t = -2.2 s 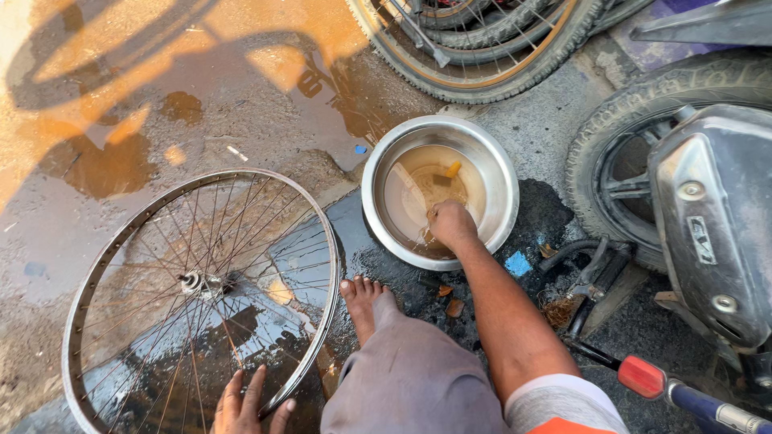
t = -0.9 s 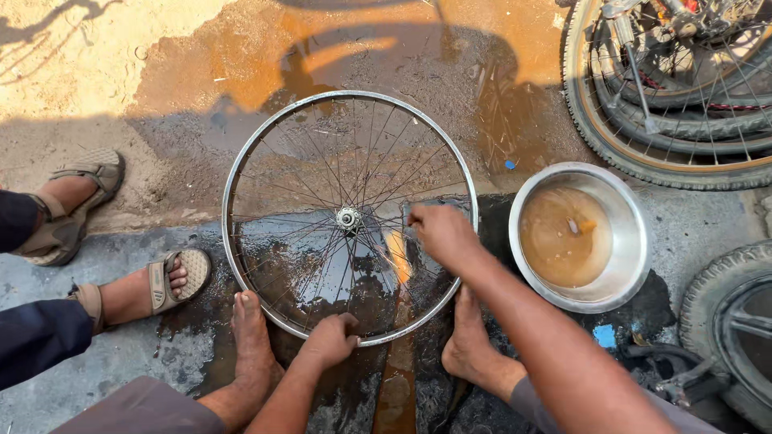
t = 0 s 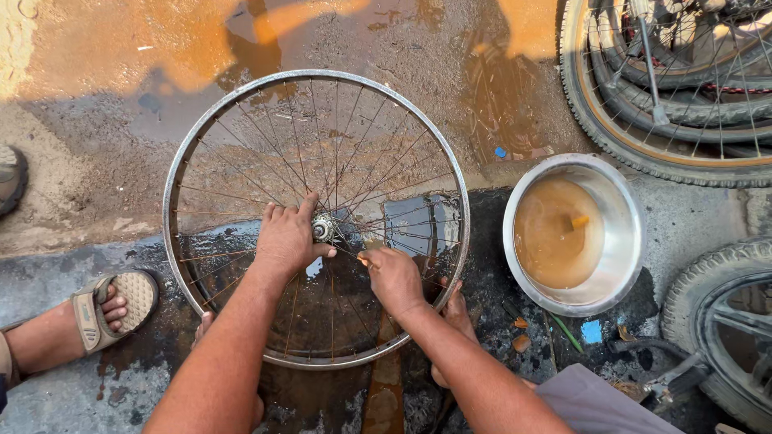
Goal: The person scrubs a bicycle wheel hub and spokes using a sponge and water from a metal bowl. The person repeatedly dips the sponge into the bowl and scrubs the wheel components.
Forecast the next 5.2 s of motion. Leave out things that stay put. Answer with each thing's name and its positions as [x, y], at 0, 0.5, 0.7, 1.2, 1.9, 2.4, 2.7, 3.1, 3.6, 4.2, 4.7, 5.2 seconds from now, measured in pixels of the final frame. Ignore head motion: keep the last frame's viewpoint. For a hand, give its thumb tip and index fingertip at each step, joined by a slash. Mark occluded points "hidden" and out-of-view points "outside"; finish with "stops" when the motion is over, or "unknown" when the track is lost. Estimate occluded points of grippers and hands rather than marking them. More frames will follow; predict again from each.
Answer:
spoked metal bicycle wheel without tire: [317, 221] [313, 218] [316, 220] [314, 219] [328, 240] [325, 239] [326, 247] [328, 248] [328, 257] [325, 254] [325, 248] [319, 241]
small orange-brown scrubbing sponge: [363, 259] [386, 263] [390, 266] [409, 265] hidden hidden hidden hidden hidden [442, 282] [422, 270] [379, 256]
left hand: [335, 257]/[310, 193] [334, 251]/[309, 188] [337, 253]/[309, 194] [337, 251]/[309, 197] [338, 258]/[305, 228] [337, 260]/[305, 232] [336, 262]/[305, 235] [341, 268]/[305, 233] [342, 274]/[308, 240] [341, 271]/[307, 240] [343, 264]/[309, 232] [343, 267]/[307, 234]
right hand: [375, 267]/[371, 262] [405, 268]/[398, 266] [402, 266]/[392, 265] [423, 269]/[416, 265] [387, 252]/[388, 248] [430, 258]/[424, 246] [415, 267]/[412, 254] [402, 276]/[403, 265] [381, 271]/[388, 262] [436, 285]/[433, 274] [422, 276]/[423, 275] [392, 272]/[390, 269]

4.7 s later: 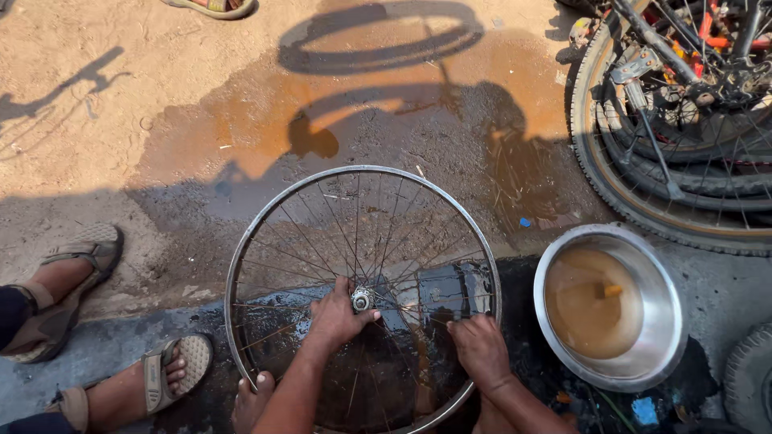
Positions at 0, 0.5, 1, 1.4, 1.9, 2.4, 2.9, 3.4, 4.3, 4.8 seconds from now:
spoked metal bicycle wheel without tire: [362, 300] [357, 293] [352, 291] [356, 283] [351, 285] [353, 281] [344, 291] [349, 289] [363, 297] [355, 307]
small orange-brown scrubbing sponge: [450, 324] [411, 309] [437, 319] [472, 301] [460, 325] [428, 313] [475, 333] hidden hidden [451, 360]
left hand: [378, 315]/[348, 285] [378, 318]/[346, 287] [373, 318]/[341, 287] [380, 303]/[338, 292] [376, 304]/[337, 299] [376, 307]/[340, 301] [373, 306]/[335, 300] [371, 308]/[333, 305] [373, 301]/[342, 292] [375, 314]/[332, 305]
right hand: [450, 330]/[451, 329] [423, 324]/[421, 321] [443, 327]/[438, 320] [477, 310]/[478, 299] [463, 334]/[460, 325] [437, 321]/[431, 314] [478, 341]/[475, 334] [447, 326]/[440, 315] [424, 316]/[426, 312] [455, 362]/[454, 359]

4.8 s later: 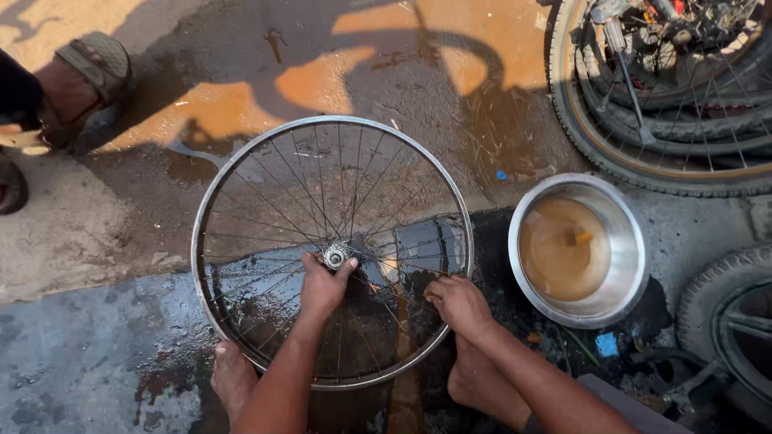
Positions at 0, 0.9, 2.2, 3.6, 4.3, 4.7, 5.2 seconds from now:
spoked metal bicycle wheel without tire: [333, 254] [325, 232] [337, 244] [347, 229] [340, 232] [336, 233] [338, 239]
small orange-brown scrubbing sponge: [429, 297] [430, 295] [379, 285] [562, 236] [546, 244] [499, 256] [515, 245]
left hand: [353, 259]/[310, 254] [350, 253]/[314, 252] [354, 258]/[320, 255] [412, 302]/[399, 257] [414, 307]/[403, 262] [433, 337]/[447, 293] [399, 308]/[392, 267]
right hand: [433, 298]/[432, 296] [429, 298]/[425, 296] [387, 289]/[386, 286] [571, 235]/[565, 235] [551, 239]/[543, 242] [504, 244]/[497, 249] [489, 255]/[480, 261]

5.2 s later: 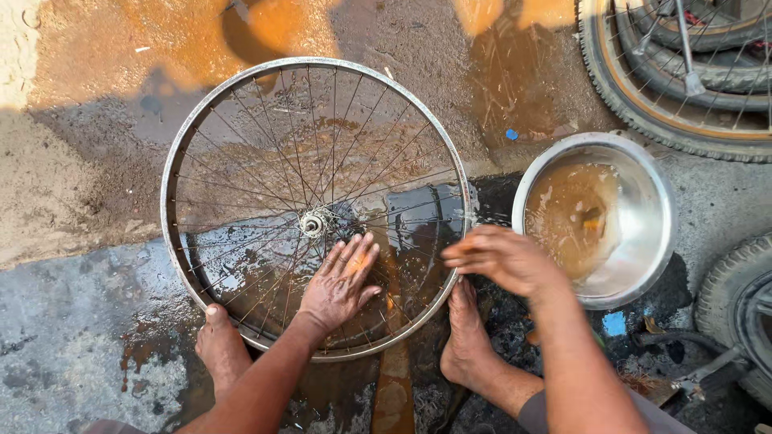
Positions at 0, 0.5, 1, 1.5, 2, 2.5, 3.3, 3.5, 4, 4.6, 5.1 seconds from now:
spoked metal bicycle wheel without tire: [316, 212] [313, 201] [325, 208] [311, 210] [313, 202] [328, 196] [314, 207] [319, 208] [323, 209] [314, 214] [319, 209]
small orange-brown scrubbing sponge: [511, 228] [530, 217] [550, 206] [562, 216] [574, 224] [585, 233] [549, 236] [443, 275] [559, 236] [410, 250] [385, 238]
left hand: [379, 289]/[374, 246] [341, 348]/[362, 301] [369, 352]/[389, 327] [418, 306]/[433, 274] [410, 280]/[397, 231] [433, 278]/[438, 232] [411, 305]/[432, 272] [431, 298]/[450, 271] [363, 290]/[357, 242] [366, 303]/[349, 259] [343, 248]/[301, 185]
right hand: [479, 239]/[469, 246] [529, 206]/[520, 203] [546, 209]/[546, 204] [554, 214]/[554, 216] [539, 221]/[529, 225] [583, 229]/[576, 231] [559, 235]/[547, 240] [451, 264]/[443, 269] [567, 228]/[559, 224] [409, 248]/[407, 242] [354, 230]/[354, 219]

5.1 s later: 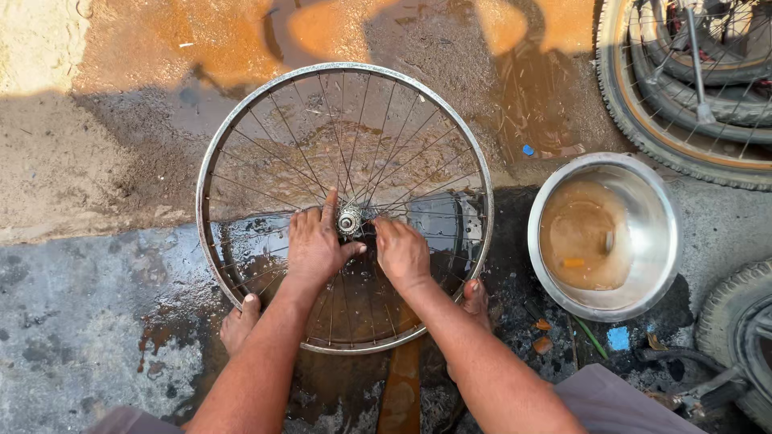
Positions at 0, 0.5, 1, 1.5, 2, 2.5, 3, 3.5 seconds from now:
small orange-brown scrubbing sponge: [407, 243] [384, 231] [382, 226] [410, 220] [385, 218] hidden hidden hidden
right hand: [376, 233]/[377, 223] [387, 228]/[389, 224] [394, 224]/[399, 221] [412, 221]/[409, 218] [383, 237]/[391, 224] [366, 242]/[388, 215] [371, 228]/[384, 218] [354, 240]/[378, 217]

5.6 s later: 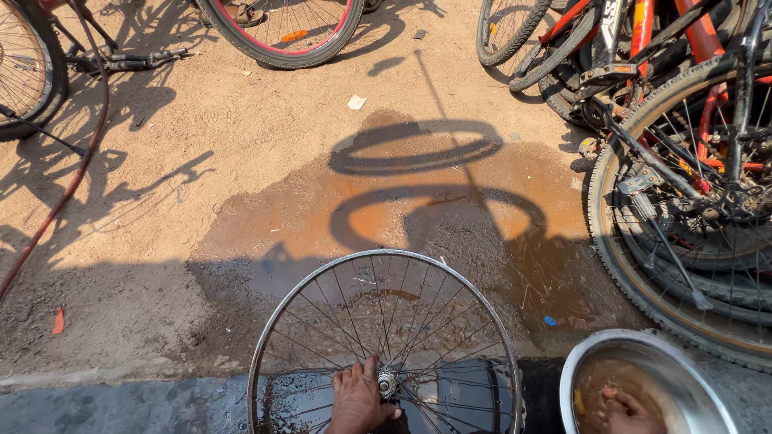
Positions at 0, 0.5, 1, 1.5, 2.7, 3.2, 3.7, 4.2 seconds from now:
spoked metal bicycle wheel without tire: [386, 382] [381, 386] [385, 375] [388, 366] [387, 367] [387, 368] [394, 371] [390, 364]
small orange-brown scrubbing sponge: hidden [487, 380] [464, 390] [420, 393] hidden hidden [416, 403] hidden
left hand: [399, 410]/[369, 350] [408, 423]/[381, 361] [411, 419]/[383, 359] [412, 418]/[382, 357] [411, 421]/[382, 358] [411, 423]/[382, 359] [408, 430]/[380, 359] [413, 416]/[377, 369]

